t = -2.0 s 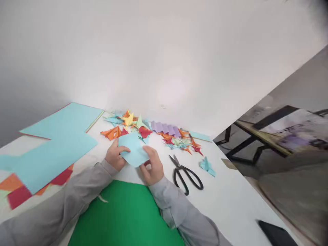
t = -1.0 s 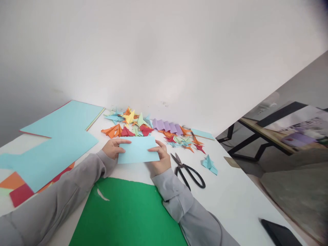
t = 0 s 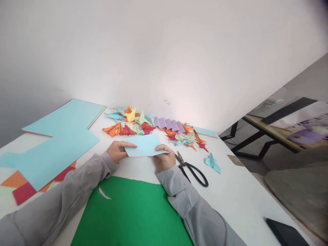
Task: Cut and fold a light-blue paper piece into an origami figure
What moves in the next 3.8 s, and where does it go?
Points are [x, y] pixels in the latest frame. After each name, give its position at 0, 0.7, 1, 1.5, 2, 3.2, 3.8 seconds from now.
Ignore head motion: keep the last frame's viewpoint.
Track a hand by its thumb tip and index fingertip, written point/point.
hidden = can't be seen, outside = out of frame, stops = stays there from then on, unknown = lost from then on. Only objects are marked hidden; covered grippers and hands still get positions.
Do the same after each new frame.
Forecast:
small light-blue paper piece: [143, 146] [143, 141] [142, 142] [142, 149] [142, 150] [143, 154] [134, 165]
left hand: [137, 155]/[137, 148] [137, 153]/[135, 151] [136, 152]/[132, 152] [137, 153]/[132, 154] [135, 148]/[131, 150] [134, 147]/[130, 135] [132, 141]/[130, 138]
right hand: [153, 152]/[157, 151] [145, 152]/[145, 150] [148, 151]/[153, 147] [144, 154]/[146, 154] [145, 153]/[148, 154] [143, 155]/[145, 150] [154, 143]/[145, 149]

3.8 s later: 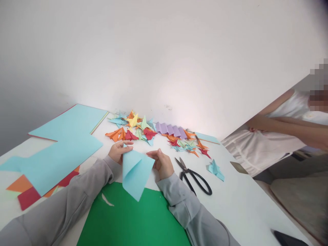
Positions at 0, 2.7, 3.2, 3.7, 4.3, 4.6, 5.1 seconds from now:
small light-blue paper piece: [136, 171] [143, 167] [141, 158] [144, 152] [150, 148] [146, 146] [144, 159]
left hand: [135, 147]/[133, 144] [135, 147]/[133, 142] [131, 144]/[129, 136] [133, 147]/[133, 142] [140, 159]/[140, 148] [140, 157]/[136, 155] [141, 159]/[136, 161]
right hand: [157, 149]/[147, 155] [183, 142]/[191, 139] unknown

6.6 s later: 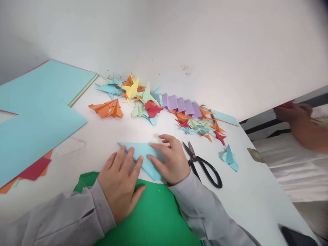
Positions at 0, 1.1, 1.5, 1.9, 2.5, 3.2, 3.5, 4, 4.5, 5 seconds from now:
left hand: [144, 184]/[144, 158] [145, 182]/[145, 155] [143, 180]/[141, 153] [142, 179]/[138, 154] unknown
right hand: [151, 155]/[151, 147] [149, 158]/[145, 150] stops

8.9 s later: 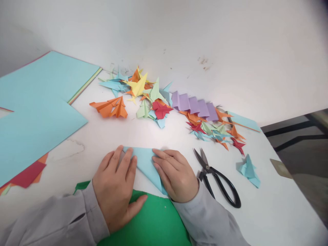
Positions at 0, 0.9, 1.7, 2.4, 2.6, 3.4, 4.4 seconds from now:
left hand: [145, 192]/[138, 159] [141, 191]/[126, 151] [147, 211]/[141, 164] [152, 233]/[155, 186] [158, 245]/[160, 190] [145, 189]/[136, 153] outside/[159, 189]
right hand: [157, 163]/[151, 160] [156, 163]/[149, 158] [154, 161]/[148, 161] [154, 161]/[148, 159] [154, 160]/[149, 160] [154, 160]/[149, 159] [150, 163]/[148, 158]

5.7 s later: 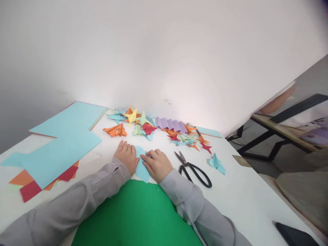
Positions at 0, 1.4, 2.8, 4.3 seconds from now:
small light-blue paper piece: [141, 164] [139, 158] [139, 161] [140, 146]
left hand: [139, 156]/[133, 146] [142, 166]/[135, 156] [131, 145]/[132, 140] [138, 145]/[138, 144]
right hand: [143, 162]/[140, 156] [143, 163]/[140, 156] [143, 163]/[140, 156] [150, 144]/[153, 144]

